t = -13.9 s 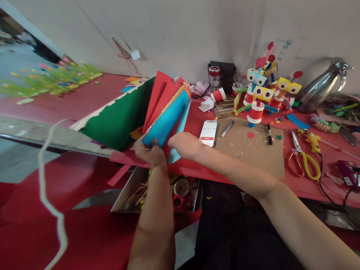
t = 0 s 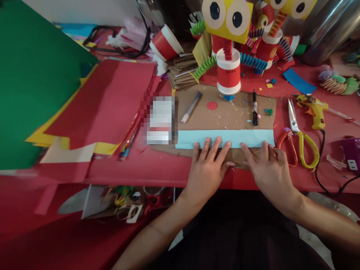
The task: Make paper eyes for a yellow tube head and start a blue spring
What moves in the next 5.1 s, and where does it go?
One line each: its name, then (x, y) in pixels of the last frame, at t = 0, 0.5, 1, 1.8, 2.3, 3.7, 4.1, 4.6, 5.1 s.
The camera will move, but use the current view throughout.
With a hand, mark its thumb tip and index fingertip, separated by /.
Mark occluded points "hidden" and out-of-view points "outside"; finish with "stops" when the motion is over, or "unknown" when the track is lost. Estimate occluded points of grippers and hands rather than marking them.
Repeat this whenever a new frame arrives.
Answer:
light blue paper strip: (226, 139) (227, 139) (227, 139) (223, 138) (221, 137) (226, 137) (224, 136) (228, 136) (212, 124)
left hand: (228, 161)/(229, 143) (208, 160)/(202, 139) (236, 162)/(234, 143) (227, 148)/(231, 147) (221, 139)/(214, 143) (205, 154)/(203, 141) (198, 143)/(202, 142) (198, 138)/(202, 139) (234, 148)/(225, 147)
right hand: (248, 160)/(243, 141) (262, 159)/(248, 145) (259, 157)/(250, 144) (263, 146)/(258, 147) (262, 137)/(263, 136) (269, 147)/(261, 138) (263, 137)/(261, 141) (263, 140)/(262, 141) (245, 165)/(257, 167)

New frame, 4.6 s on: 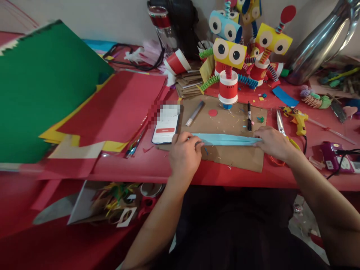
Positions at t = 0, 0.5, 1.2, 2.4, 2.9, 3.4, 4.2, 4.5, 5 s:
light blue paper strip: (225, 140) (212, 127) (227, 156) (217, 145) (219, 146) (219, 144) (221, 143) stops
left hand: (198, 140)/(202, 142) (231, 146)/(222, 146) (218, 163)/(221, 163) (221, 142)/(221, 143) (221, 140)/(226, 141) (220, 139)/(229, 139) (214, 138)/(228, 144) (216, 139)/(227, 142) (188, 151)/(197, 143)
right hand: (256, 143)/(255, 144) (239, 163)/(250, 165) (242, 152)/(246, 135) (243, 139)/(242, 141) (245, 139)/(245, 140) (250, 138)/(248, 139) (261, 134)/(259, 134) (237, 148)/(232, 139) (233, 153)/(232, 140)

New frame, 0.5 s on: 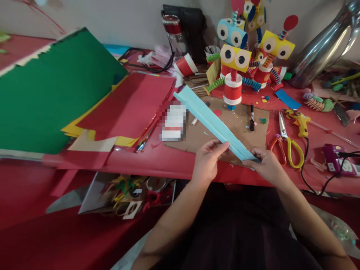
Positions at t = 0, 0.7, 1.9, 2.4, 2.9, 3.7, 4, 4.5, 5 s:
light blue paper strip: (217, 126) (229, 154) (220, 144) (222, 145) (222, 143) (224, 142) stops
left hand: (234, 144)/(226, 144) (221, 160)/(223, 161) (224, 141)/(224, 142) (224, 139)/(228, 140) (223, 138)/(232, 139) (217, 137)/(230, 143) (219, 138)/(229, 141) (192, 148)/(201, 141) (205, 156)/(200, 142)
right hand: (241, 161)/(251, 164) (244, 151)/(248, 135) (246, 138)/(244, 141) (248, 138)/(247, 140) (252, 138)/(250, 139) (263, 134)/(261, 135) (239, 147)/(234, 139) (235, 152)/(234, 139) (235, 153)/(234, 139)

